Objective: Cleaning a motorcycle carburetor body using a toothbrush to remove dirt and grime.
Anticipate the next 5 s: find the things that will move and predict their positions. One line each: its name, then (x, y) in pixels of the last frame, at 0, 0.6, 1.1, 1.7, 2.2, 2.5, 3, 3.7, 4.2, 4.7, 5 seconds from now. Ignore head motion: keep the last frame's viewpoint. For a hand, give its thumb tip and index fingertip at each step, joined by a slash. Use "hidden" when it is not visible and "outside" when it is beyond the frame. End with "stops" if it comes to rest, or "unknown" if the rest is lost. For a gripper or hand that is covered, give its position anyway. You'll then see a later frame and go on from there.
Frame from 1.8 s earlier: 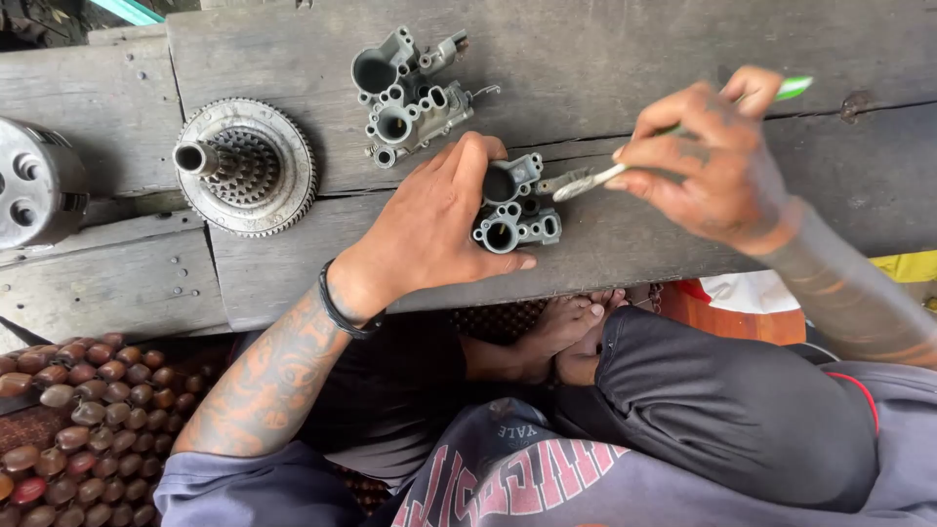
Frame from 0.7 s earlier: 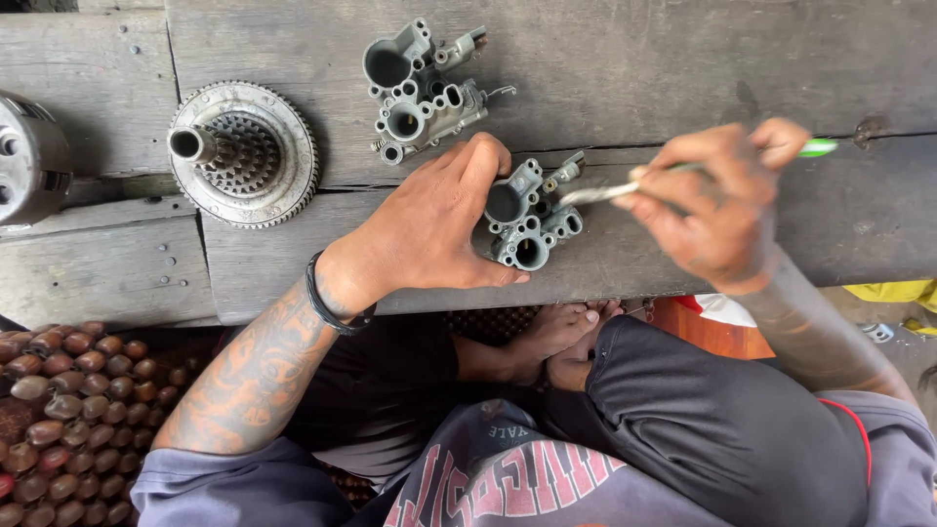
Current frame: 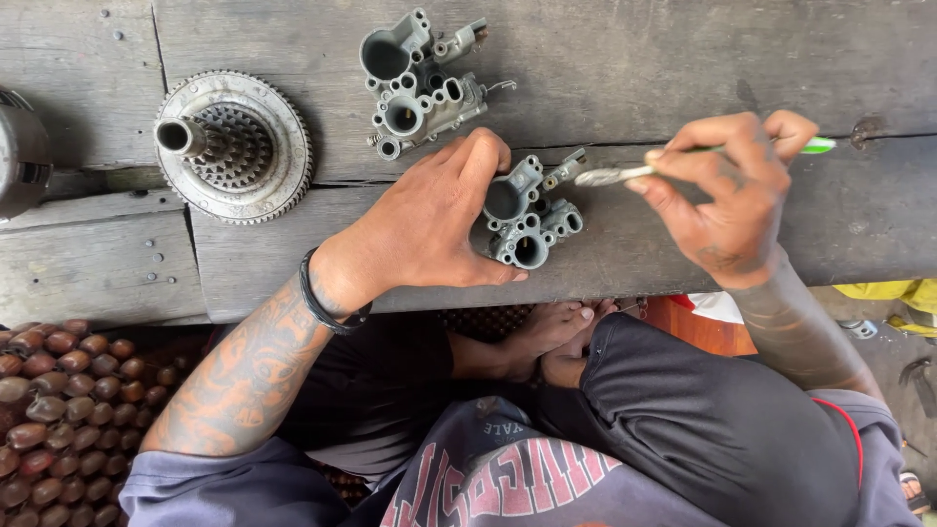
white and green toothbrush: (703, 160) (699, 168) (692, 168) (687, 168) (698, 153) (720, 133) (696, 152) (724, 141) (697, 163) (695, 163) (685, 162)
left hand: (513, 277)/(500, 172) (517, 280)/(498, 177) (514, 280)/(498, 175) (512, 281)/(498, 176) (505, 274)/(499, 174) (496, 263)/(500, 172) (489, 263)/(512, 165) (516, 254)/(534, 157) (508, 256)/(546, 154) stops
right hand: (625, 174)/(650, 172) (620, 182)/(639, 177) (619, 185)/(632, 175) (610, 186)/(623, 176) (623, 168)/(642, 163) (639, 151)/(650, 144) (626, 179)/(634, 168) (649, 159)/(664, 147) (622, 193)/(633, 181) (633, 193)/(635, 177) (625, 182)/(632, 170)

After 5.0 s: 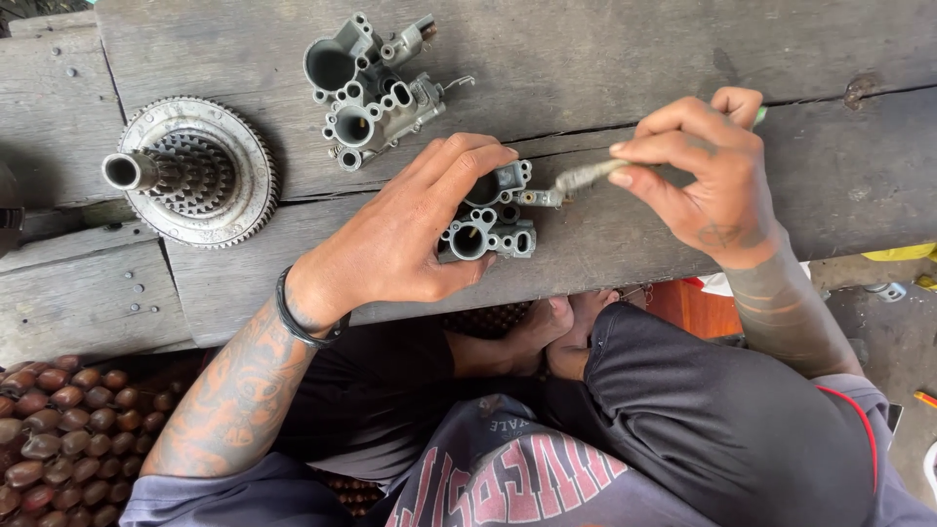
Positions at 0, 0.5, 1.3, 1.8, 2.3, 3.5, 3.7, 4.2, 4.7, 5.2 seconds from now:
gray metal carburetor body: (492, 209) (492, 212) (492, 213) (496, 210) (503, 210) (509, 209) (521, 214) (524, 221) (522, 233) (508, 228)
white and green toothbrush: (666, 146) (651, 162) (692, 144) (705, 131) (675, 153) (646, 199) (664, 196) (647, 201) (646, 193) (636, 204)
left hand: (478, 263)/(516, 156) (481, 262)/(519, 160) (476, 263)/(522, 157) (495, 267)/(520, 159) (533, 291)/(528, 148) (533, 246)/(515, 171) (536, 267)/(509, 195) (531, 269)/(508, 193) (518, 274)/(560, 196) (508, 266)/(530, 197)
right hand: (606, 173)/(611, 160) (601, 184)/(603, 176) (628, 185)/(633, 175) (627, 164)/(639, 144) (606, 186)/(615, 176) (612, 227)/(611, 206) (620, 224)/(627, 201) (597, 219)/(605, 207) (604, 219)/(605, 216) (581, 215)/(586, 214)

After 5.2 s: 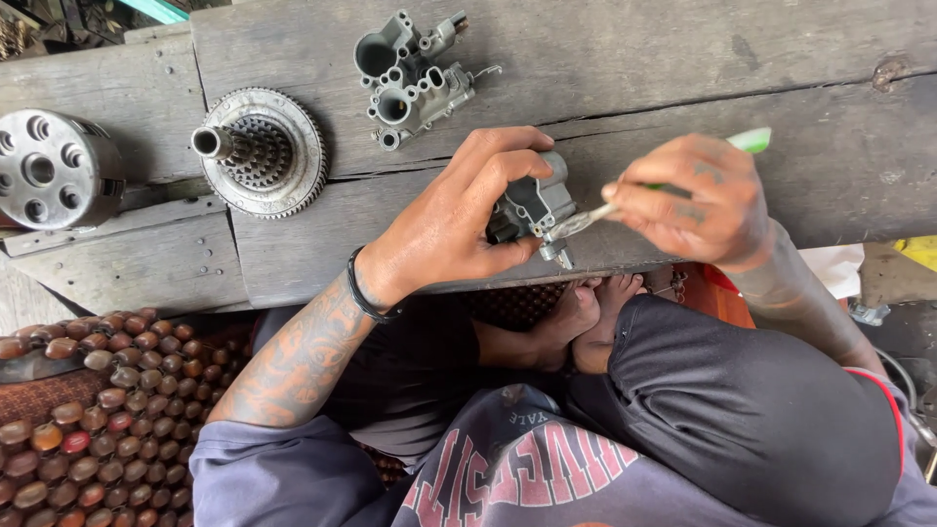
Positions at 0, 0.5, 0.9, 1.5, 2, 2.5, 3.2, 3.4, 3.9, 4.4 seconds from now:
white and green toothbrush: (656, 186) (678, 153) (665, 164) (658, 154) (658, 178) (646, 184) (646, 180) (678, 168) (678, 166) (638, 187)
left hand: (532, 242)/(549, 172) (527, 239)/(540, 166) (528, 240)/(545, 164) (525, 241)/(533, 174) (524, 243)/(529, 171) (522, 241)/(532, 170) (523, 241)/(534, 169) (525, 243)/(534, 171) (524, 243)/(532, 171) (519, 244)/(534, 148)
right hand: (603, 198)/(607, 196) (622, 171)/(630, 157) (617, 182)/(624, 166) (611, 171)/(616, 154) (605, 194)/(612, 181) (593, 198)/(599, 190) (599, 198)/(604, 187) (631, 185)/(640, 171) (632, 181)/(642, 167) (599, 209)/(606, 181)

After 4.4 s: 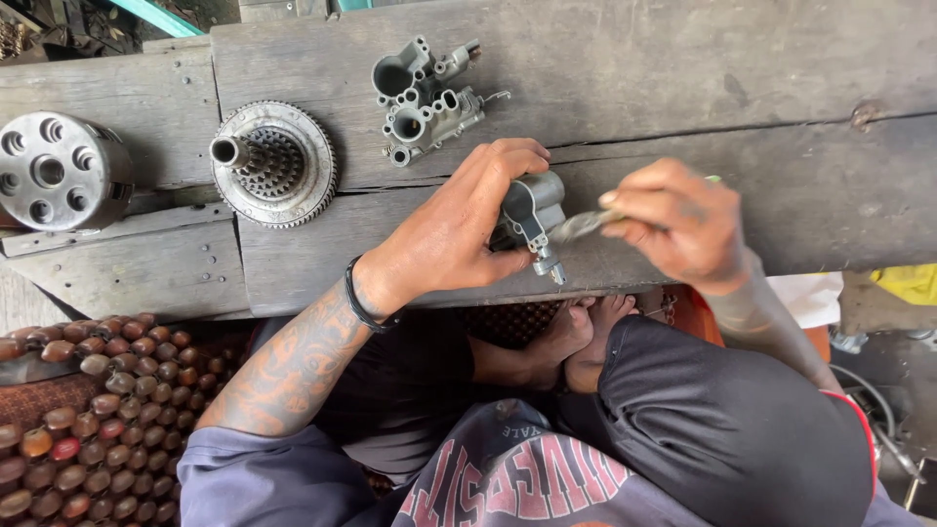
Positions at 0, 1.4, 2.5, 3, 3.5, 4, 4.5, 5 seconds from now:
white and green toothbrush: (638, 206) (665, 178) (649, 216) stops
left hand: (524, 257)/(543, 166) (537, 307)/(530, 166) (531, 297)/(530, 165) stops
right hand: (601, 226)/(608, 200) (615, 179)/(616, 171) (596, 233)/(591, 227) (596, 242)/(588, 235) (600, 237)/(593, 226) stops

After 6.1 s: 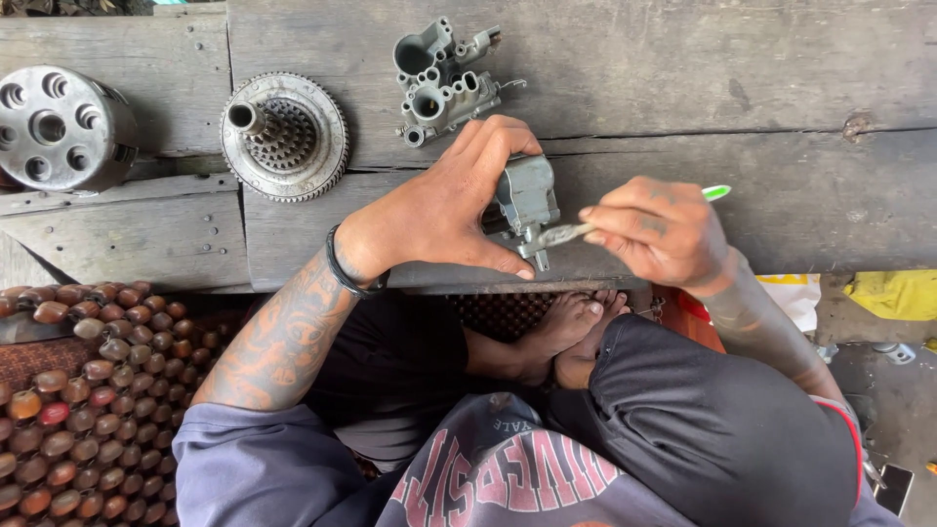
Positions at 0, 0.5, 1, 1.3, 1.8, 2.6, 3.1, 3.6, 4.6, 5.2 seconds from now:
white and green toothbrush: (627, 218) (644, 200) (629, 223) (641, 210) (654, 222) (636, 226) (664, 215) (655, 226) (643, 224) (690, 180)
left hand: (530, 277)/(536, 155) (534, 277)/(533, 149) (530, 280)/(532, 153) (539, 280)/(537, 152) (520, 244)/(537, 155) (525, 248)/(535, 155) (525, 246)/(537, 154) (523, 244)/(534, 155) (516, 246)/(531, 159) (522, 253)/(537, 161)
right hand: (590, 229)/(588, 220) (600, 210)/(595, 202) (582, 235)/(577, 227) (585, 215)/(582, 209) (604, 225)/(597, 221) (591, 239)/(584, 231) (618, 224)/(605, 212) (613, 237)/(596, 228) (594, 229)/(586, 221) (627, 183)/(630, 178)

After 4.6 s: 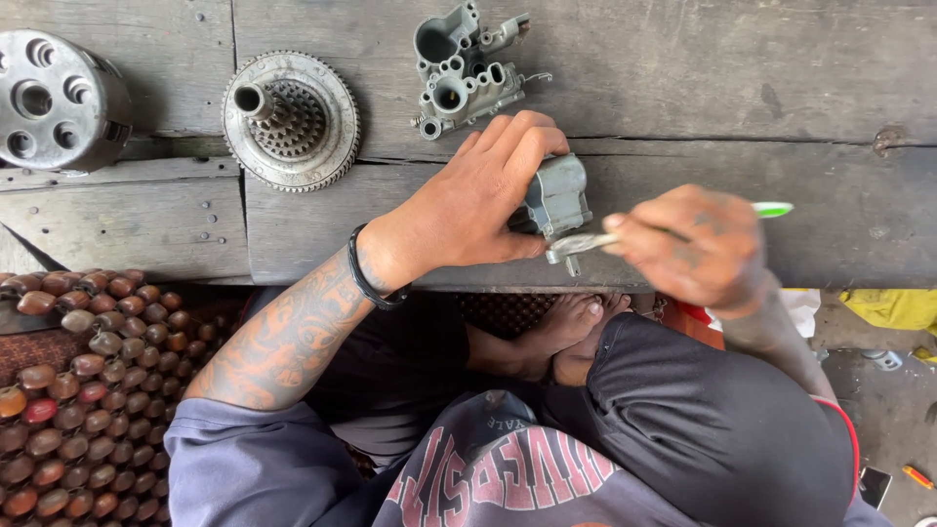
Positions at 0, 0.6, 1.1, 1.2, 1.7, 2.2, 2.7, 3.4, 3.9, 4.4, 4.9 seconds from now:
gray metal carburetor body: (556, 199) (559, 199) (550, 213) (551, 211) (558, 205) (561, 205) (560, 204) (558, 208) (557, 198) (576, 191) (592, 207)
white and green toothbrush: (671, 228) (719, 184) (687, 198) (688, 188) (683, 199) (718, 158) (679, 185) (709, 174) (676, 190) (718, 186) (690, 194)
left hand: (535, 244)/(561, 155) (542, 253)/(568, 157) (521, 253)/(573, 175) (511, 254)/(571, 173) (545, 298)/(572, 166) (529, 296)/(574, 155) (524, 281)/(580, 151) (528, 263)/(578, 155) (534, 246)/(569, 151) (564, 244)/(565, 159) (580, 255)/(582, 169)
right hand: (617, 231)/(611, 222) (652, 183)/(657, 178) (620, 219)/(620, 211) (622, 208)/(622, 197) (623, 223)/(626, 212) (652, 159)/(659, 151) (621, 208)/(616, 198) (644, 187)/(641, 180) (616, 210)/(608, 206) (665, 191)/(661, 185) (635, 213)/(629, 204)

